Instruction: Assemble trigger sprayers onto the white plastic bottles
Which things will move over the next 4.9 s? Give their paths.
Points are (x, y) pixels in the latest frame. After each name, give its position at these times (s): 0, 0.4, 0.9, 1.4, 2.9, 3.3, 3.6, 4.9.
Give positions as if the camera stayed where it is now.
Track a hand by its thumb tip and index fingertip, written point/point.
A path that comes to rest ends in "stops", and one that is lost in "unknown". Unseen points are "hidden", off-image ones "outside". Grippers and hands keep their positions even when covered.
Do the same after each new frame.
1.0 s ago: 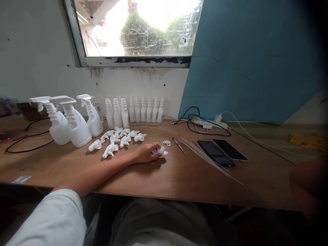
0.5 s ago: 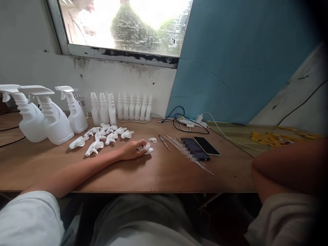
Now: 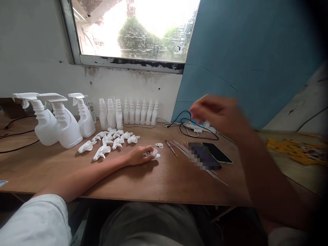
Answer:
thin white dip tube: hidden hidden (185, 125) (174, 127) (171, 127) (172, 126) (164, 126) (154, 127)
right hand: (187, 118)/(188, 123) (186, 152)/(188, 153) (182, 128)/(185, 129) (174, 127)/(174, 128) (172, 130)/(170, 130) (171, 129)/(170, 130) (158, 142)/(158, 142) (154, 146)/(158, 151)

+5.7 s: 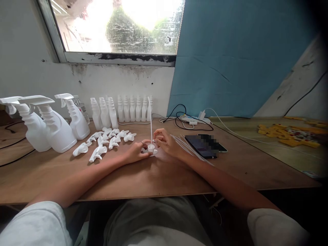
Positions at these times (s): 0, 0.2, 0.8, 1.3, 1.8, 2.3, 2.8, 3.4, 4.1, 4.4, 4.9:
white trigger sprayer head: (151, 150) (152, 151) (149, 156) (150, 155) (180, 142) (180, 141) (217, 77) (162, 103) (159, 106) stops
thin white dip tube: (151, 123) (152, 123) (142, 129) (152, 121) (154, 118) (151, 124) (177, 100) hidden hidden hidden hidden
white plastic bottle: (113, 114) (113, 114) (113, 112) (123, 108) (128, 116) (127, 116) (139, 121) (156, 140) (156, 141) (153, 141) (152, 143)
left hand: (152, 154)/(153, 144) (150, 153)/(152, 141) (120, 117)/(117, 107) (123, 118)/(126, 111) (124, 123)/(131, 119) (124, 123)/(130, 119) (136, 128)/(142, 122) (146, 147)/(153, 142) (157, 103)/(157, 100) (155, 102)/(154, 101) (155, 105)/(152, 103)
right hand: (156, 141)/(154, 136) (159, 151)/(150, 146) (159, 154)/(146, 149) (157, 150)/(149, 148) (167, 156)/(165, 136) (168, 157)/(164, 138) (205, 80)/(196, 87) (160, 118)/(149, 116) (155, 118)/(149, 116) (159, 114)/(152, 114) (158, 114)/(151, 117)

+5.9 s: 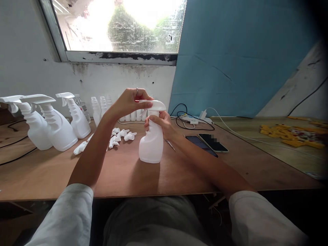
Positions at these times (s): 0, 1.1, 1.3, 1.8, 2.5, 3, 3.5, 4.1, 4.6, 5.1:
white trigger sprayer head: (156, 106) (156, 107) (156, 107) (156, 107) (158, 108) (151, 108) (73, 83) (70, 99) (62, 99) (59, 100)
white plastic bottle: (151, 143) (151, 143) (151, 143) (151, 143) (154, 145) (148, 146) (82, 116) (77, 130) (73, 130) (74, 131)
left hand: (153, 105)/(150, 103) (153, 106)/(149, 105) (153, 107)/(150, 104) (153, 106)/(150, 104) (137, 84)/(139, 91) (146, 108)/(143, 106) (82, 87)/(79, 88) (70, 107)/(63, 101) (67, 105)/(54, 102) unknown
right hand: (153, 116)/(150, 115) (153, 116)/(150, 117) (155, 114)/(150, 119) (153, 115)/(149, 118) (152, 119)/(149, 121) (149, 124)/(136, 122) (139, 154)/(136, 148) (141, 154)/(137, 150) stops

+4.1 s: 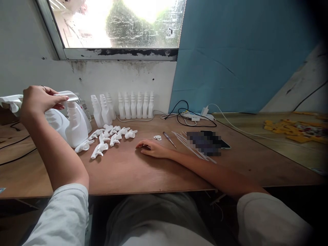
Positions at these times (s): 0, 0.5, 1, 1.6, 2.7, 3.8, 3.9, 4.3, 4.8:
white trigger sprayer head: (68, 97) (60, 98) (57, 99) stops
white trigger sprayer head: (131, 134) (131, 134) (131, 134) (132, 135) (146, 144) (148, 148) stops
left hand: (70, 106)/(62, 99) (66, 104)/(53, 101) unknown
right hand: (142, 152)/(137, 148) (142, 152)/(137, 148) (143, 150)/(138, 148) (160, 137)/(159, 138) (153, 142)/(151, 143) (151, 149)/(149, 148) stops

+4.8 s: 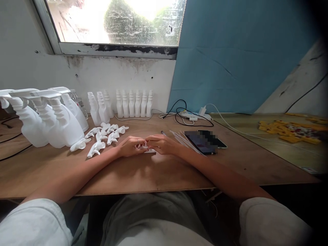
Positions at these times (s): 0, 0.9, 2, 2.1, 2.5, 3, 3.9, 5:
thin white dip tube: hidden hidden (180, 131) (176, 125) (166, 116) (165, 118) (151, 116) (145, 116)
left hand: (147, 150)/(144, 148) (147, 148)/(144, 138) (150, 150)/(150, 144) (150, 150)/(150, 144) (151, 150)/(151, 145) (150, 150)/(151, 145) (149, 149)/(151, 143) (113, 107)/(111, 101)
right hand: (150, 147)/(146, 147) (150, 147)/(141, 145) (179, 133)/(182, 135) (175, 123)/(175, 126) (167, 117)/(166, 117) (164, 120)/(163, 120) (146, 138)/(150, 142) (147, 139)/(149, 140)

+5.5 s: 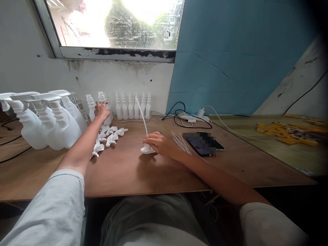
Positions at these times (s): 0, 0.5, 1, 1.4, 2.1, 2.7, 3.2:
white trigger sprayer head: (148, 149) (188, 127) (223, 122) (228, 123) (169, 87) (157, 98) (149, 99)
thin white dip tube: (143, 118) (164, 116) (175, 113) (175, 114) hidden hidden hidden
white plastic bottle: (105, 111) (131, 115) (135, 121) (136, 122) (143, 134) (146, 140) (145, 141)
left hand: (111, 110)/(108, 103) (132, 119)/(136, 113) (132, 125)/(141, 121) (135, 127)/(142, 123) (147, 135)/(154, 130) (159, 106)/(156, 83) (145, 100)/(150, 95)
right hand: (148, 142)/(143, 143) (170, 119)/(165, 121) (196, 111)/(183, 118) (196, 110)/(184, 118) (155, 104)/(152, 109) (149, 105)/(148, 116) (154, 107)/(147, 108)

